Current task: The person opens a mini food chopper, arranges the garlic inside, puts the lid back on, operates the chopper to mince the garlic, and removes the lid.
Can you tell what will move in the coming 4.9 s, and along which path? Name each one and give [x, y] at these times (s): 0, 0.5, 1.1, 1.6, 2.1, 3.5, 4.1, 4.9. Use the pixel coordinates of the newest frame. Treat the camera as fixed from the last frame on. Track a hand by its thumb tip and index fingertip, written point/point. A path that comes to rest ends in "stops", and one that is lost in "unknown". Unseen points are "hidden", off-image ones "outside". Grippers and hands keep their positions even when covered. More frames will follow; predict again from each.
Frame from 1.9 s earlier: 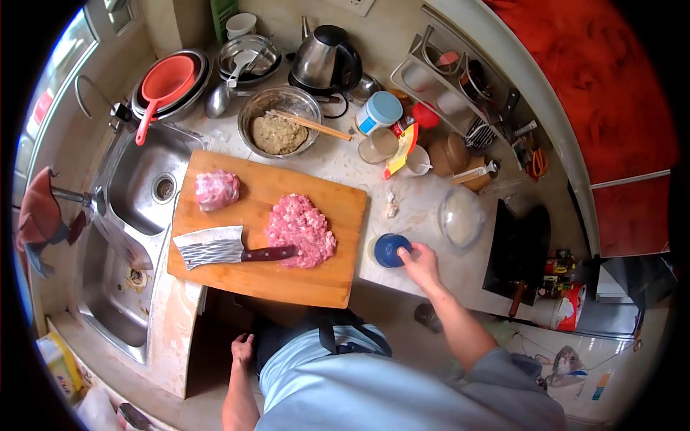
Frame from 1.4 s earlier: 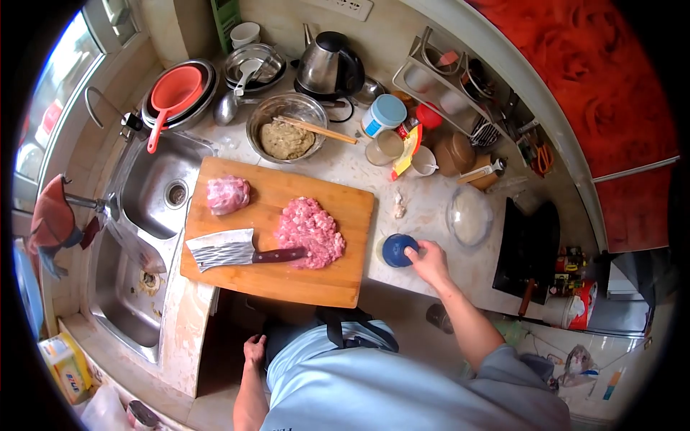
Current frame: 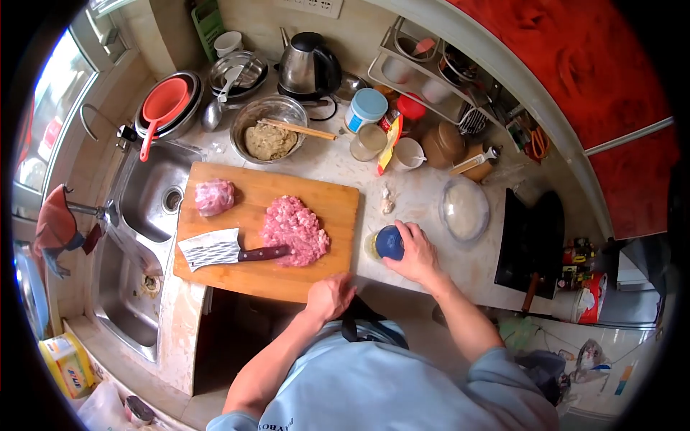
blue chopper motor lid: [390, 242] [412, 245] [410, 244] [410, 244] [417, 238] [387, 244] [382, 245] [382, 246]
small yellow garlic piece: hidden hidden hidden [368, 232] [363, 246] [349, 272] [333, 275] [312, 280]
left hand: [353, 289]/[348, 283] [359, 276]/[356, 268] [392, 241]/[390, 229] [370, 235]/[370, 231] [365, 247]/[365, 243] [348, 276]/[346, 269] [314, 287]/[311, 281] [374, 292]/[369, 272]
right hand: [388, 259]/[398, 222] [406, 258]/[416, 227] [406, 261]/[414, 224] [407, 261]/[415, 223] [413, 255]/[423, 219] [391, 260]/[387, 226] [384, 262]/[380, 228] [382, 260]/[379, 229]

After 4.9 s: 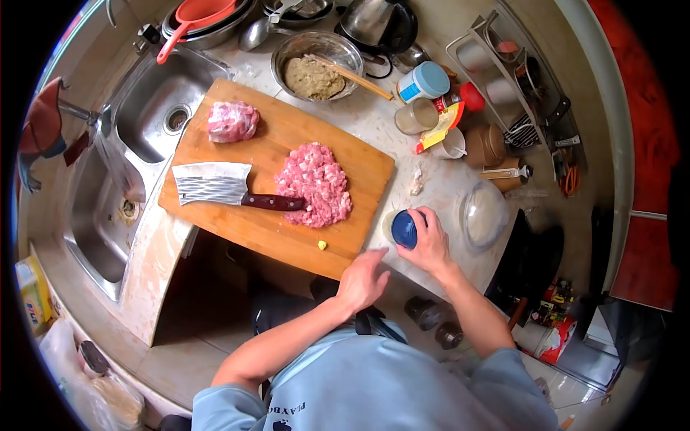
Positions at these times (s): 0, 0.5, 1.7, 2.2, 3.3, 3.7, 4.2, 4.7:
blue chopper motor lid: [406, 228] [425, 227] [613, 321] [603, 294] [557, 310] [585, 311] [569, 331] [552, 331]
clear chopper cup with garlic: [390, 226] [410, 227] [518, 287] [506, 272] [457, 278] [482, 282] [480, 298] [469, 305]
left hand: [386, 276]/[386, 252] [408, 245]/[406, 210] [480, 222]/[522, 147] [464, 220]/[503, 144] [404, 207]/[464, 174] [439, 200]/[492, 184] [435, 229]/[488, 205] [433, 245]/[479, 217]
right hand: [401, 243]/[410, 210] [415, 243]/[433, 208] unknown

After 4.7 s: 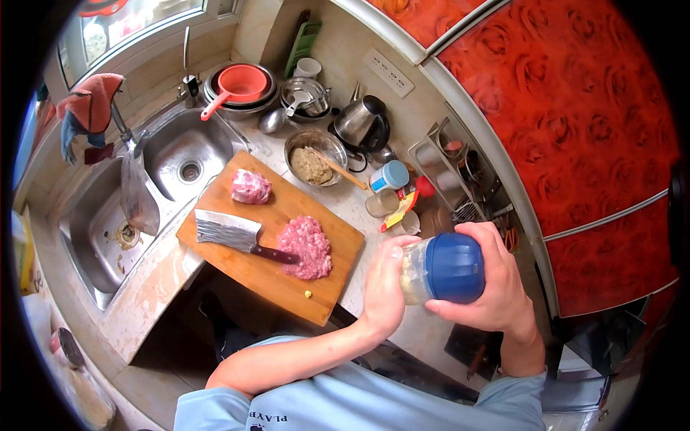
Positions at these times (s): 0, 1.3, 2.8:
blue chopper motor lid: [454, 268] [469, 265] [487, 273]
left hand: [394, 250]/[416, 241] [398, 240]/[421, 242] [402, 249]/[408, 226]
right hand: [433, 302]/[461, 227] [451, 304]/[472, 225] [466, 315]/[490, 237]

